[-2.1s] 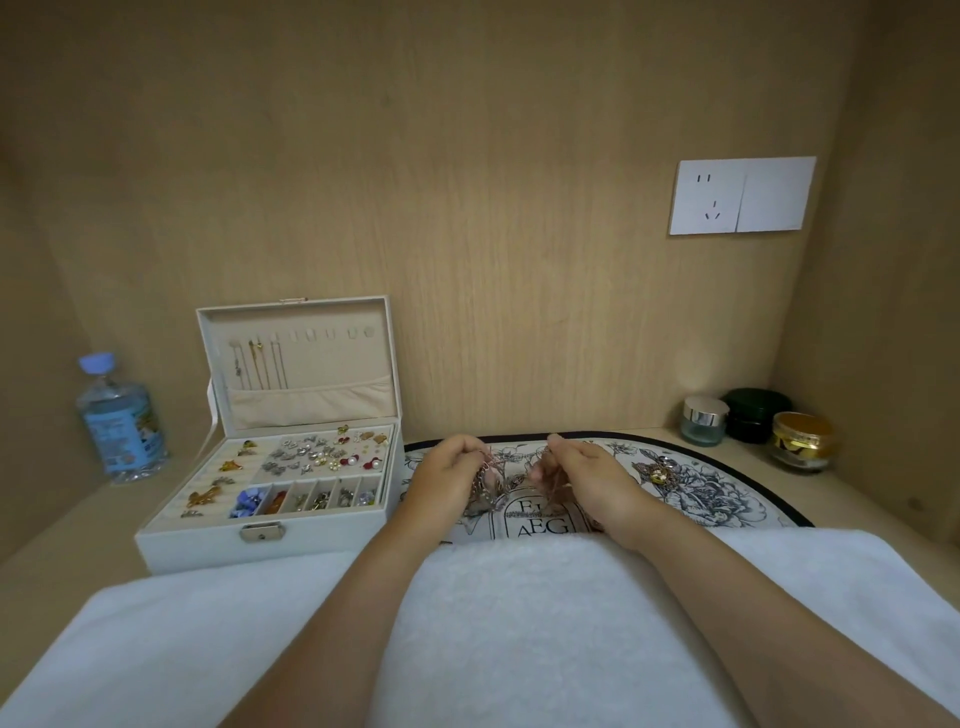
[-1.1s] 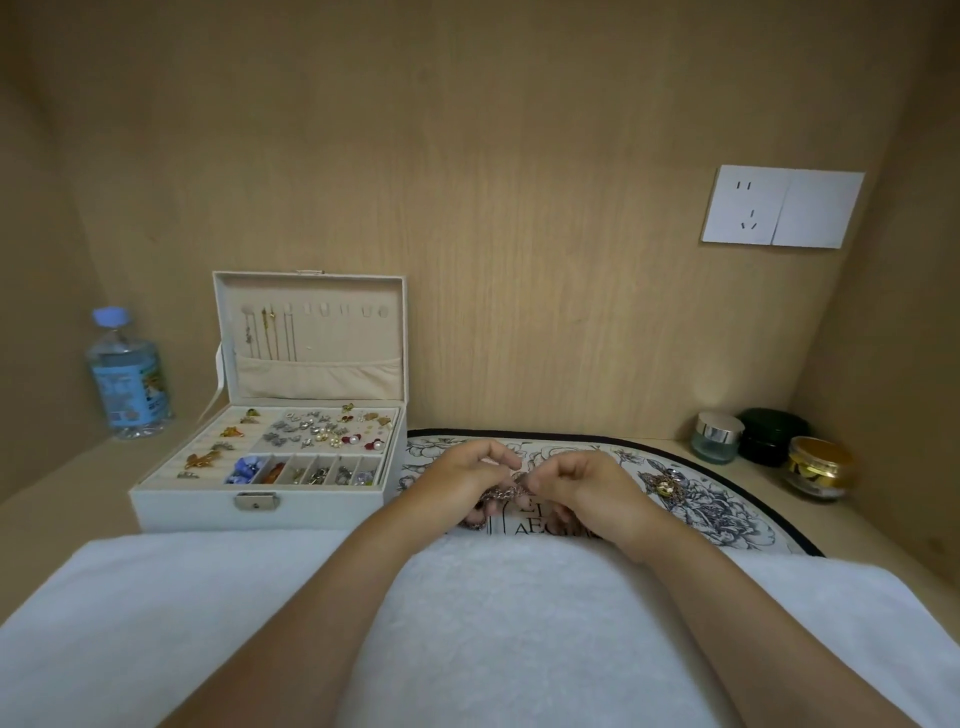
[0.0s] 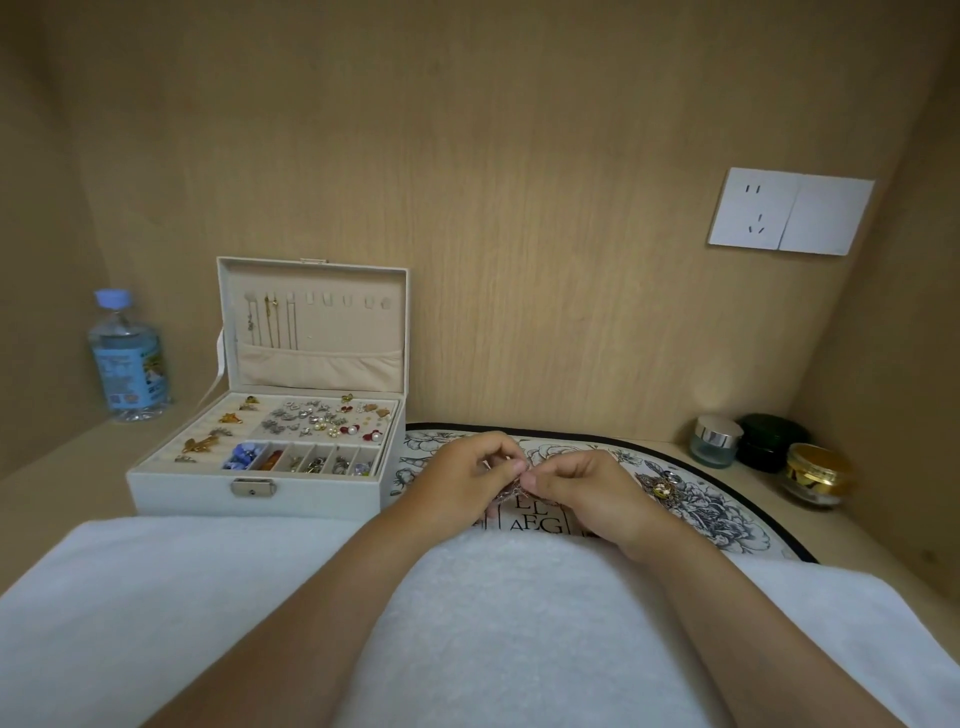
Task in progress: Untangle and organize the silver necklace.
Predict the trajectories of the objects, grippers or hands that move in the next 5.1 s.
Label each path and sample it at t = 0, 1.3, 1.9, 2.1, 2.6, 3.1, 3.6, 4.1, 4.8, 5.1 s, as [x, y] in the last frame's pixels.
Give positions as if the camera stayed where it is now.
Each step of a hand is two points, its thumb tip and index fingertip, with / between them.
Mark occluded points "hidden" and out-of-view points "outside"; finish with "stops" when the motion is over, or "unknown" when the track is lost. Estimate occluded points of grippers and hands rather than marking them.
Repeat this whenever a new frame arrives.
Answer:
silver chain necklace: [518, 480] [512, 498] [533, 478] [515, 487] [490, 482] [510, 486] [516, 488] [514, 488] [519, 488] [525, 479]
left hand: [521, 461]/[529, 465] [528, 468]/[521, 470] [531, 473]/[533, 475] [524, 470]/[528, 476] [496, 439]/[494, 447] [496, 464]/[504, 459] [525, 471]/[531, 476] [522, 457]/[526, 471] [533, 470]/[534, 468] [527, 473]/[523, 465]
right hand: [517, 475]/[515, 488] [523, 493]/[524, 481] [540, 449]/[540, 465] [552, 433]/[550, 445] [550, 443]/[552, 455] [530, 463]/[524, 481] [536, 451]/[536, 468] [535, 461]/[536, 472] [532, 458]/[529, 478] [529, 459]/[526, 470]

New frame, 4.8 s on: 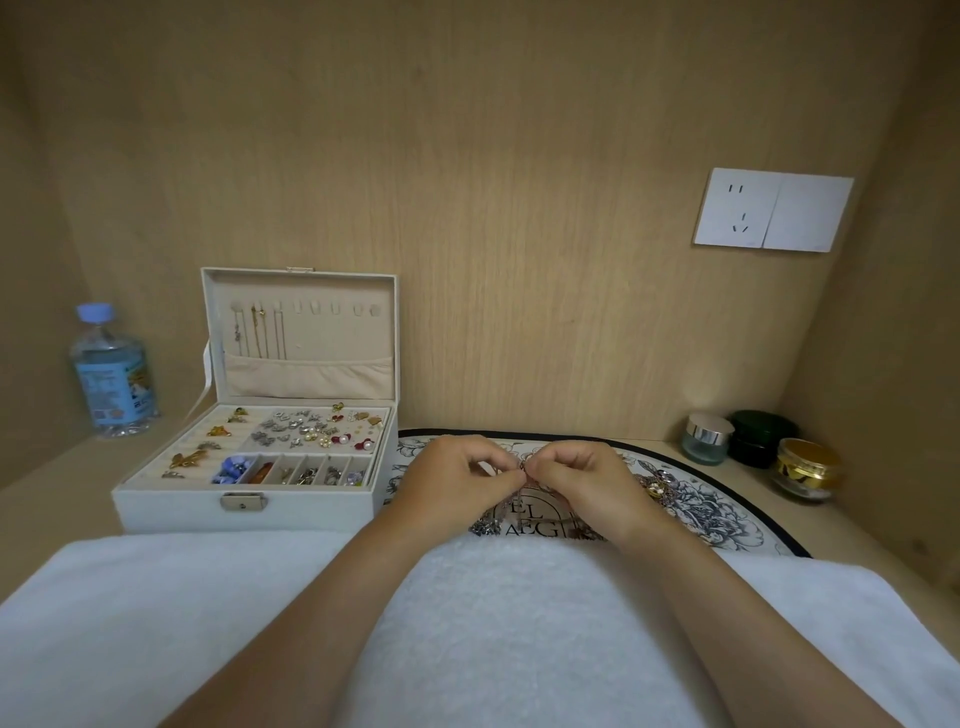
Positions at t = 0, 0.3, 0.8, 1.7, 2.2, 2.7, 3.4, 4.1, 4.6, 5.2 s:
silver chain necklace: [513, 492] [519, 484] [514, 489] [508, 507] [506, 502] [510, 499] [521, 463] [511, 495] [494, 486] [488, 472]
left hand: [527, 474]/[527, 472] [521, 477]/[517, 470] [511, 465]/[514, 459] [518, 459]/[520, 474] [484, 441]/[495, 456] [499, 435]/[505, 446] [471, 412]/[491, 420] [517, 525]/[499, 511] [472, 485]/[485, 471] [482, 429]/[482, 431]
right hand: [526, 462]/[523, 482] [523, 463]/[520, 474] [525, 464]/[521, 471] [515, 471]/[513, 465] [526, 483]/[529, 494] [534, 456]/[532, 453] [587, 446]/[604, 455] [551, 501]/[519, 476] [535, 493]/[508, 467] [530, 445]/[530, 462]

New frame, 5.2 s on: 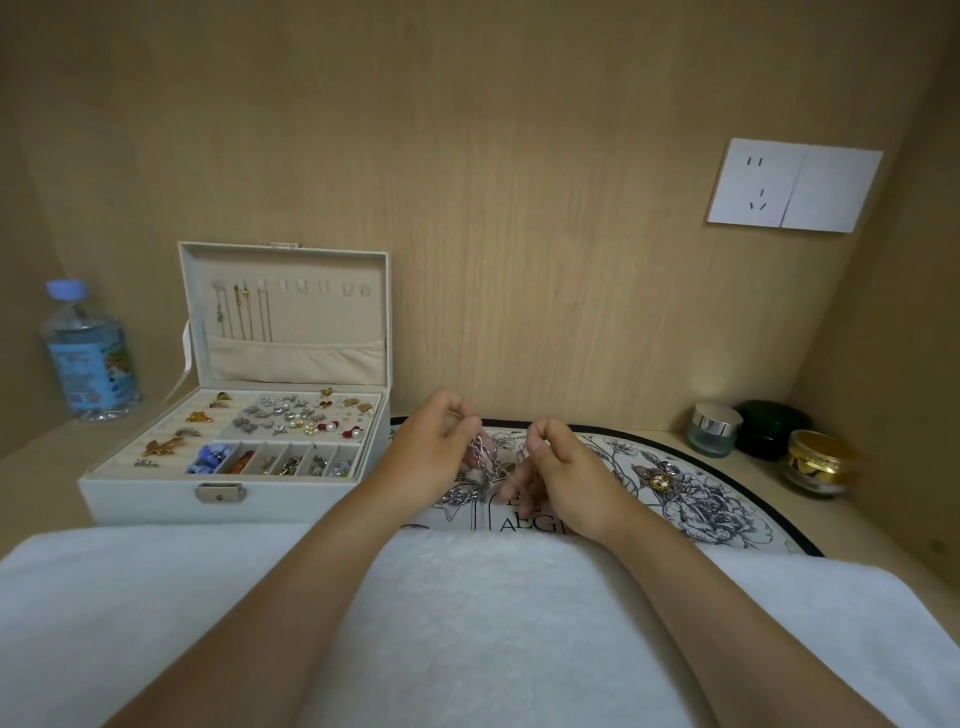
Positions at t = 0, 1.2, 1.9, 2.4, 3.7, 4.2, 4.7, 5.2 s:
silver chain necklace: [483, 464] [485, 472] [497, 483] [516, 484] [481, 458] [471, 475] [500, 465] [487, 466]
left hand: [478, 418]/[478, 420] [507, 436]/[496, 413] [480, 463]/[504, 468] [532, 494]/[519, 478] [462, 414]/[466, 424] [482, 427]/[481, 435] [491, 438]/[499, 434] [488, 420]/[508, 433]
right hand: [529, 435]/[528, 453] [543, 433]/[544, 448] [542, 483]/[547, 485] [542, 441]/[541, 462] [547, 462]/[548, 463] [516, 497]/[514, 491] [494, 504]/[496, 480] [513, 444]/[509, 449]

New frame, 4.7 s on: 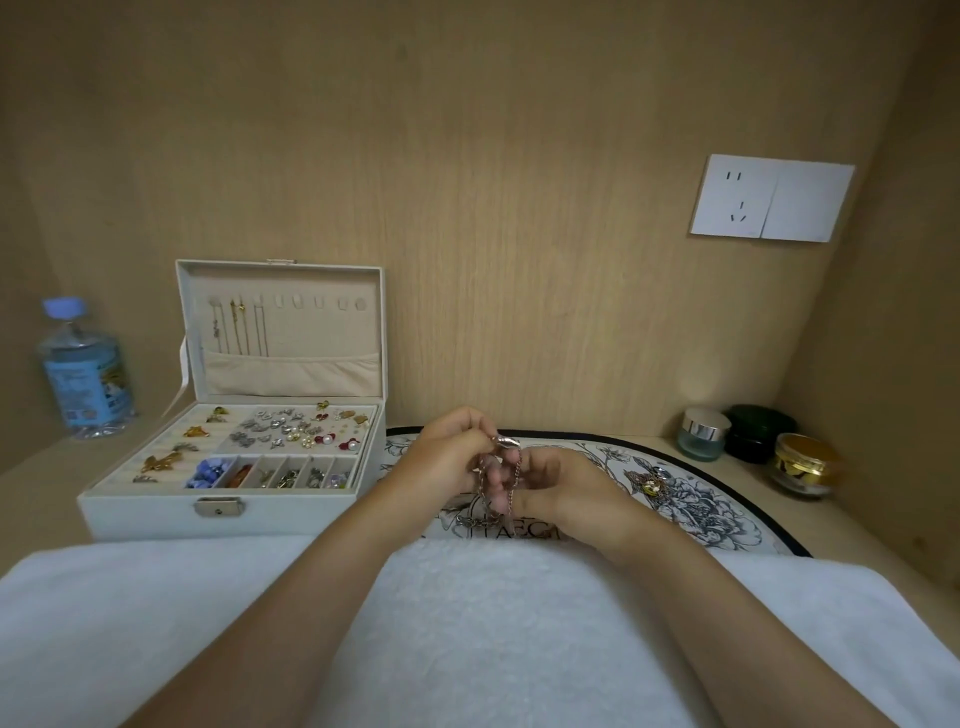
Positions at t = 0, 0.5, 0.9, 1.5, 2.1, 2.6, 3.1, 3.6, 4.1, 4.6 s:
silver chain necklace: [495, 473] [482, 475] [476, 477] [471, 475] [480, 466] [466, 411] [506, 502] [514, 485] [480, 474] [487, 504]
left hand: [485, 447]/[494, 443] [482, 430]/[502, 442] [467, 456]/[494, 445] [435, 423]/[469, 424] [460, 452]/[465, 437] [388, 359]/[398, 378] [433, 469]/[444, 444] [497, 464]/[494, 477] [466, 421]/[470, 452] [453, 475]/[469, 468]
right hand: [490, 512]/[491, 489] [506, 453]/[503, 458] [532, 439]/[512, 457] [519, 500]/[529, 483] [552, 460]/[561, 474] [567, 475]/[578, 488] [574, 488]/[561, 473] [540, 466]/[538, 478] [549, 441]/[548, 460] [552, 452]/[550, 466]

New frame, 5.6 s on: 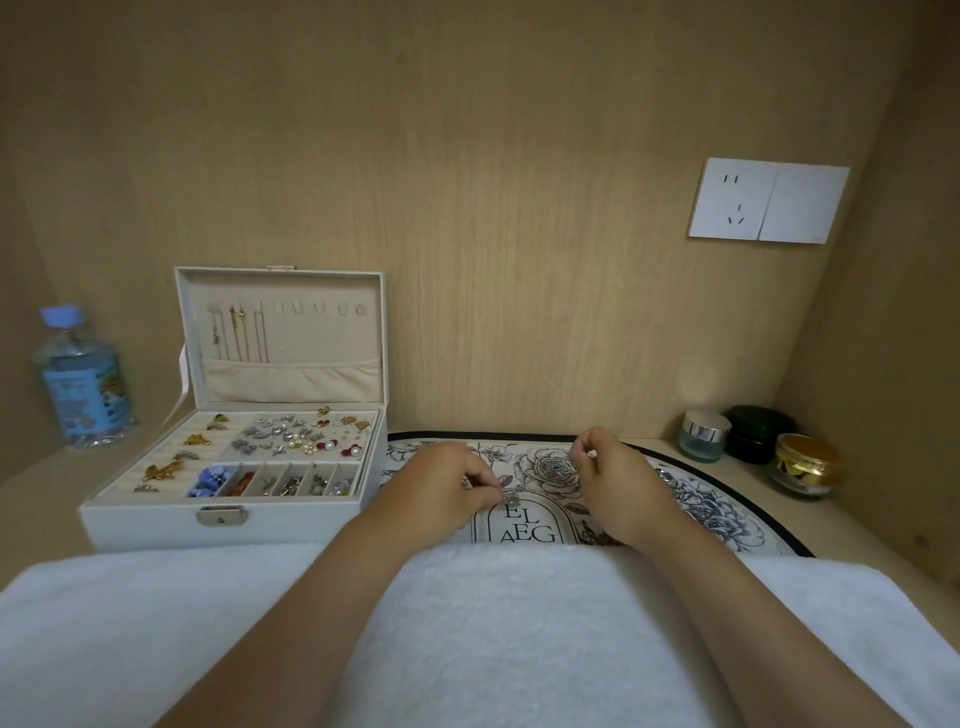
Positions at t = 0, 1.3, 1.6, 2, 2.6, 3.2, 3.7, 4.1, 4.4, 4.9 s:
silver chain necklace: [507, 492] [518, 488] [517, 483] [498, 482] [495, 482] [509, 494] [510, 493] [510, 487] [492, 484] [495, 475]
left hand: [504, 493]/[506, 491] [513, 478]/[521, 484] [514, 472]/[522, 463] [489, 448]/[496, 484] [497, 442]/[499, 483] [507, 461]/[501, 457] [507, 467]/[512, 465] [503, 466]/[511, 460] [486, 428]/[496, 436] [498, 447]/[489, 426]
right hand: [578, 448]/[574, 461] [520, 466]/[518, 483] [522, 466]/[525, 485] [521, 488]/[512, 489] [515, 474]/[519, 487] [507, 487]/[514, 493] [510, 485]/[517, 492] [527, 466]/[526, 473] [509, 473]/[516, 493] [501, 484]/[498, 488]

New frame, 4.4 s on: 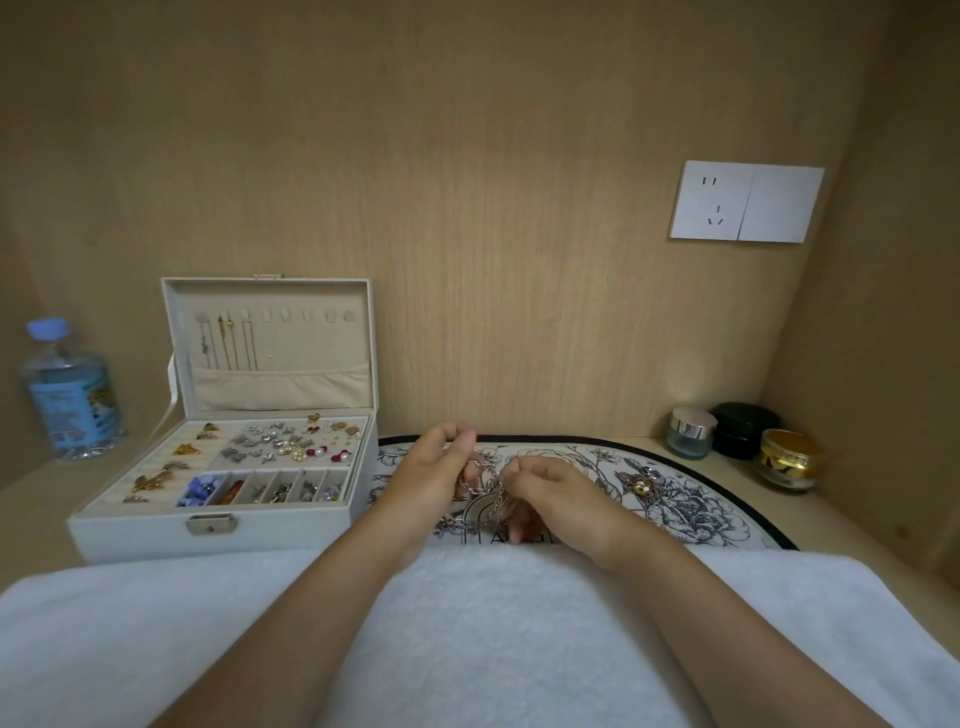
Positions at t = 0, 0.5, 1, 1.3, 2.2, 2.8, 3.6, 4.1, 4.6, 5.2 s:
silver chain necklace: [480, 486] [482, 477] [501, 483] [499, 490] [500, 507] [504, 481] [492, 497] [501, 499] [482, 492] [484, 488]
left hand: [473, 431]/[483, 439] [485, 449]/[476, 429] [513, 473]/[506, 477] [502, 469]/[501, 469] [494, 474]/[505, 475] [497, 462]/[503, 482] [499, 467]/[499, 480] [496, 470]/[496, 492] [483, 477]/[488, 473] [471, 466]/[483, 474]
right hand: [497, 475]/[504, 495] [489, 486]/[486, 490] [511, 461]/[505, 475] [504, 461]/[504, 484] [508, 484]/[520, 502] [529, 440]/[522, 452] [511, 473]/[504, 468] [518, 470]/[520, 469] [496, 472]/[495, 465] [509, 482]/[495, 472]

